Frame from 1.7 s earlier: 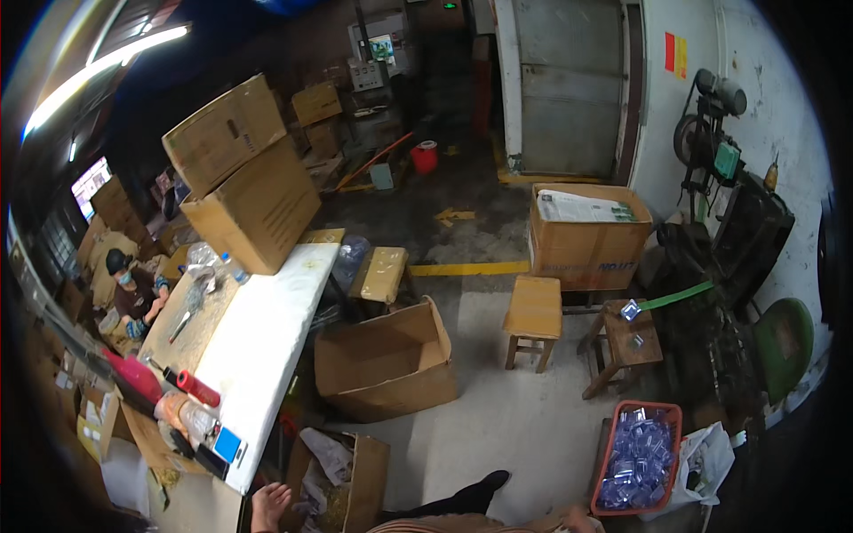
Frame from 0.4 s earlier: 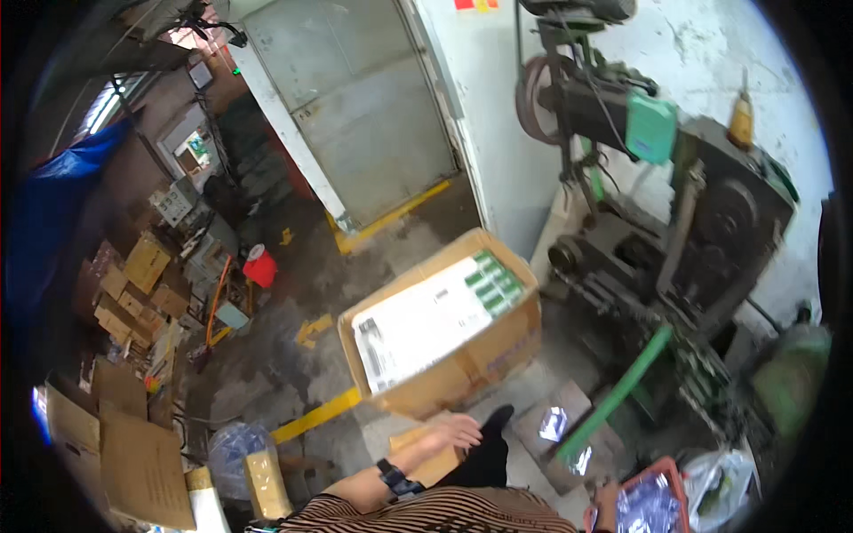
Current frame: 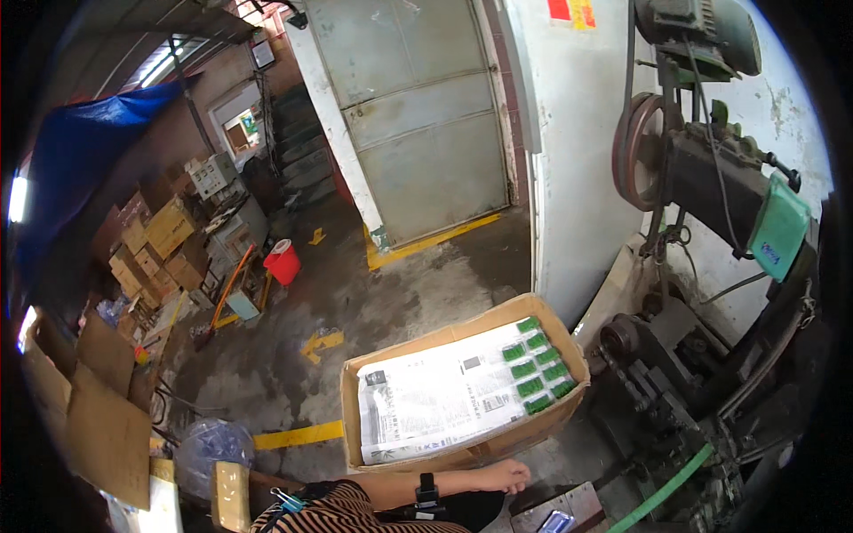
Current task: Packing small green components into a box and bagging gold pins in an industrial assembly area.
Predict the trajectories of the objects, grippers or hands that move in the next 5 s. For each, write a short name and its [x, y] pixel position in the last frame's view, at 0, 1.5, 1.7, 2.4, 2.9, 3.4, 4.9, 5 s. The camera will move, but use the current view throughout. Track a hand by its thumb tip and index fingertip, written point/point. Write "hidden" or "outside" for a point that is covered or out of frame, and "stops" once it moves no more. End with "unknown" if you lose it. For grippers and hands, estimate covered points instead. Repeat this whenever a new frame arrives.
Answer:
left hand: [528, 480]/[528, 485] outside outside outside outside outside outside outside

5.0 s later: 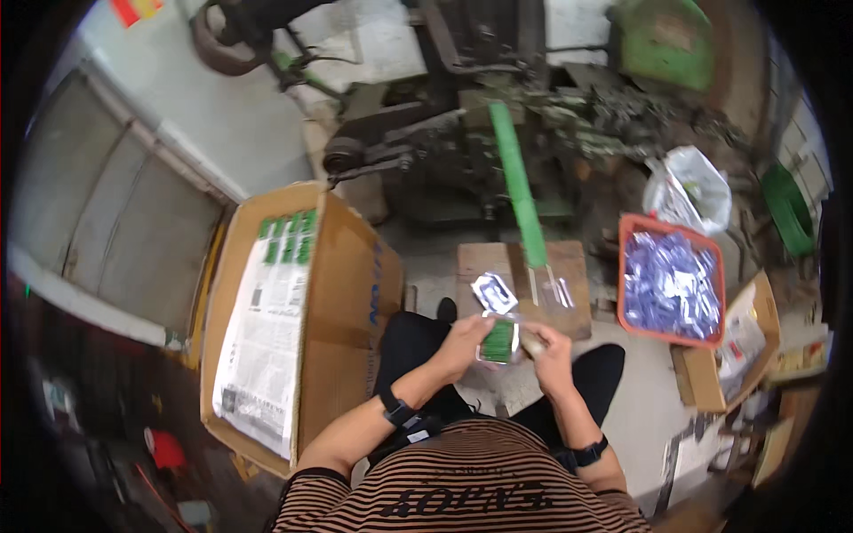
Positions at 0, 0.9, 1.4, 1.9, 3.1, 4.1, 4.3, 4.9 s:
clear tray of green pins: [498, 341] [269, 255] [265, 253] stops
clear tray of green pins: hidden hidden hidden hidden [523, 334] [546, 292] [545, 292] [540, 299]
left hand: [489, 318]/[503, 319] [259, 259]/[263, 261] [254, 227]/[259, 220] [413, 200]/[428, 206] [524, 323]/[530, 328] [523, 271]/[549, 274] [523, 273]/[549, 276] [539, 275]/[550, 283]
right hand: [525, 337]/[519, 330] [587, 314]/[596, 311] [576, 303]/[582, 281] [572, 281]/[579, 272] [577, 303]/[578, 304] [560, 263]/[547, 241] [559, 259]/[544, 244] [556, 290]/[550, 276]

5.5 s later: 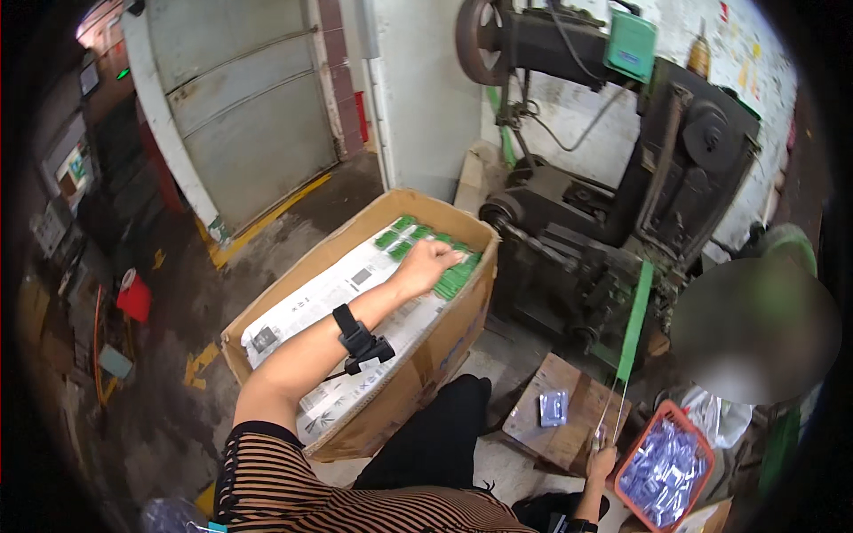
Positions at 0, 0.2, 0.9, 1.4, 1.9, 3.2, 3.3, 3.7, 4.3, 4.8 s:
clear tray of green pins: [449, 284] [425, 306] hidden hidden hidden hidden hidden hidden hidden hidden
clear tray of green pins: hidden hidden hidden hidden [561, 447] [549, 453] [539, 436] [571, 450] [597, 425] [592, 425]
clear tray of green pins: hidden hidden hidden hidden hidden hidden [578, 438] [597, 426] hidden hidden
left hand: [467, 258]/[458, 273] [430, 282]/[424, 294] [568, 337]/[573, 340] [544, 454]/[541, 461] [554, 432]/[553, 433] [552, 433]/[549, 433] [547, 415]/[549, 428] [576, 423]/[585, 444] [590, 405]/[605, 419] [585, 404]/[599, 413]
right hand: [596, 443]/[608, 439] [599, 434]/[611, 433] [594, 440]/[596, 439] [592, 437]/[594, 435] [577, 449]/[580, 447] [555, 463]/[557, 467] [583, 450]/[583, 453] [633, 410]/[643, 385] [618, 409]/[614, 404] [612, 413]/[610, 406]

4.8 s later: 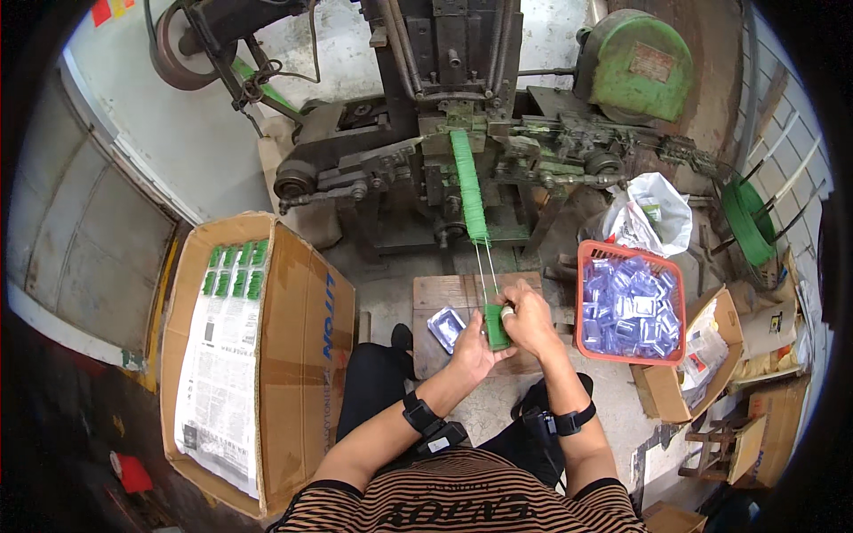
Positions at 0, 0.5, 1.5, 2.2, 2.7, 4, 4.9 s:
clear tray of green pins: [497, 328] [505, 335] [250, 322] hidden hidden hidden [236, 316]
clear tray of green pins: hidden hidden [550, 300] [442, 310] [486, 361] [510, 354] [250, 316]
stack of clear plastic trays: [448, 329] [448, 329] [448, 329] [448, 329] [448, 329] [448, 329] [467, 322]
left hand: [476, 311]/[498, 310] [494, 306]/[511, 312] [251, 302]/[254, 310] [404, 286]/[438, 276] [468, 335]/[490, 348] [503, 327]/[515, 337] [236, 307]/[237, 315]
right hand: [508, 306]/[502, 300] [515, 323]/[509, 312] [556, 306]/[557, 312] [453, 322]/[453, 320] [506, 241]/[493, 223] [533, 324]/[528, 313] [491, 322]/[492, 313]

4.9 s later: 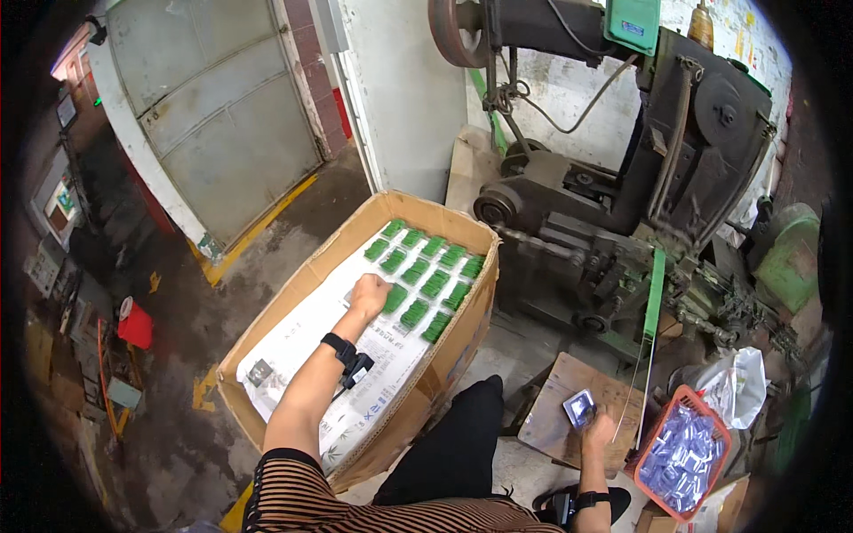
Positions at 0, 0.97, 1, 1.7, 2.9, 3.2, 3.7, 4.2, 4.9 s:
clear tray of green pins: hidden hidden hidden hidden [553, 440] [552, 444] [537, 464] [524, 469] [523, 475]
left hand: [390, 284]/[384, 290] [554, 440]/[548, 445] [554, 438]/[549, 443] [567, 403]/[559, 418] [550, 419]/[555, 427] [551, 421]/[557, 428] [545, 439]/[545, 452] [538, 457]/[548, 465] [534, 460]/[539, 473]
right hand: [592, 417]/[596, 410] [579, 416]/[582, 411] [578, 417]/[583, 410] [574, 425]/[580, 415] [555, 452]/[554, 451] [555, 458]/[561, 456] [558, 464]/[565, 454] [540, 476]/[548, 455] [574, 496]/[578, 480]

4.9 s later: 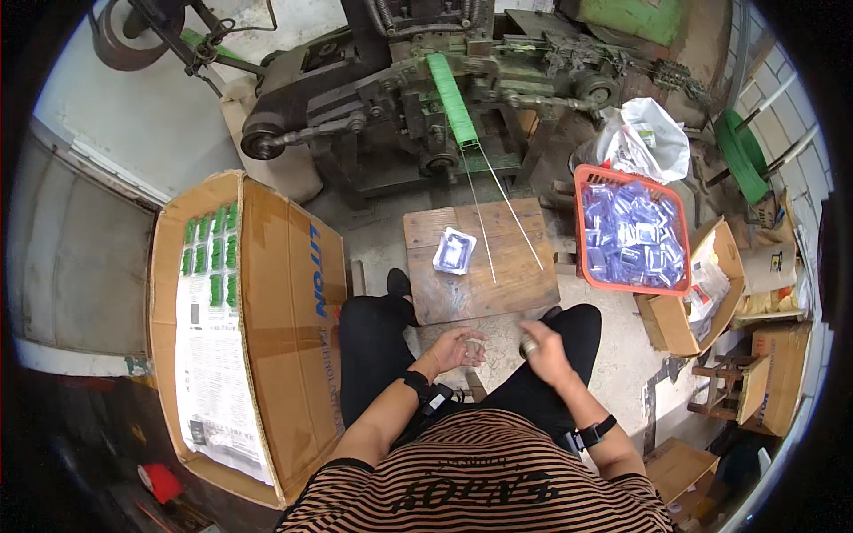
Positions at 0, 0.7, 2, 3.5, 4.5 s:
clear tray of green pins: [471, 349] [492, 289] [515, 283] [198, 303] [447, 321]
stack of clear plastic trays: [454, 251] [454, 251] [454, 251] [470, 242] [458, 248]
left hand: [469, 329]/[485, 337] [464, 261]/[500, 263] [499, 253]/[519, 263] [187, 287]/[195, 290] [439, 280]/[450, 285]
right hand: [531, 342]/[521, 325] [530, 173]/[498, 138] [533, 258]/[523, 247] [489, 243]/[491, 239] [506, 315]/[507, 262]

